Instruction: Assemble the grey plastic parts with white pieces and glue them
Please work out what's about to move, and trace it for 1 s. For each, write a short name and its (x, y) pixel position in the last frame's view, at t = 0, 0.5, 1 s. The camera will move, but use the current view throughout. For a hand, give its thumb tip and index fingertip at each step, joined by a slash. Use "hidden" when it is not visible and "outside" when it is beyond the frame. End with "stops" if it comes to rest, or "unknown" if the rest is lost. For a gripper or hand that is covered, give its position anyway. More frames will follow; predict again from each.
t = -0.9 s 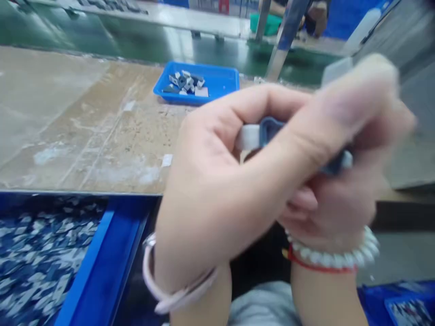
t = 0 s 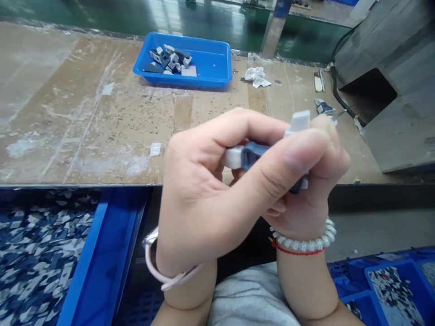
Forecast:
grey and white plastic part: (266, 160) (253, 163) (228, 154)

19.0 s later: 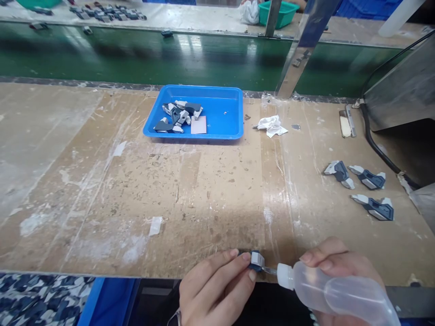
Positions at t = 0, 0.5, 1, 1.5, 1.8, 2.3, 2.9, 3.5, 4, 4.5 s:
grey and white plastic part: (254, 261) (255, 260) (247, 266) (262, 270) (266, 271) (261, 264) (258, 262) (258, 262) (258, 261) (257, 267)
translucent glue bottle with needle tip: hidden hidden (380, 274) (376, 260) (386, 259) (388, 272) (374, 281) (366, 283) (360, 277) (357, 256)
left hand: (242, 275)/(252, 277) (240, 283)/(252, 274) (227, 301)/(245, 293) (253, 279)/(260, 282) (261, 284)/(264, 276) (254, 263)/(256, 276) (250, 262)/(255, 274) (250, 259)/(257, 273) (248, 259)/(253, 272) (242, 275)/(256, 262)

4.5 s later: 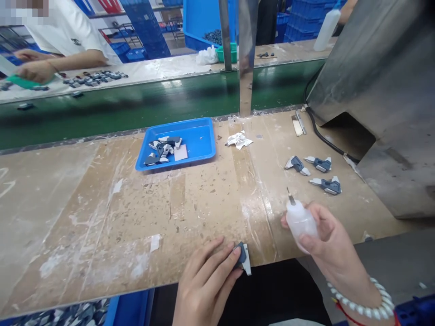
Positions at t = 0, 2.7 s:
grey and white plastic part: (242, 257) (241, 296)
translucent glue bottle with needle tip: (301, 225) (270, 209)
left hand: (232, 267)/(240, 252) (260, 323)/(265, 293)
right hand: (294, 234)/(313, 229) (238, 268)/(254, 321)

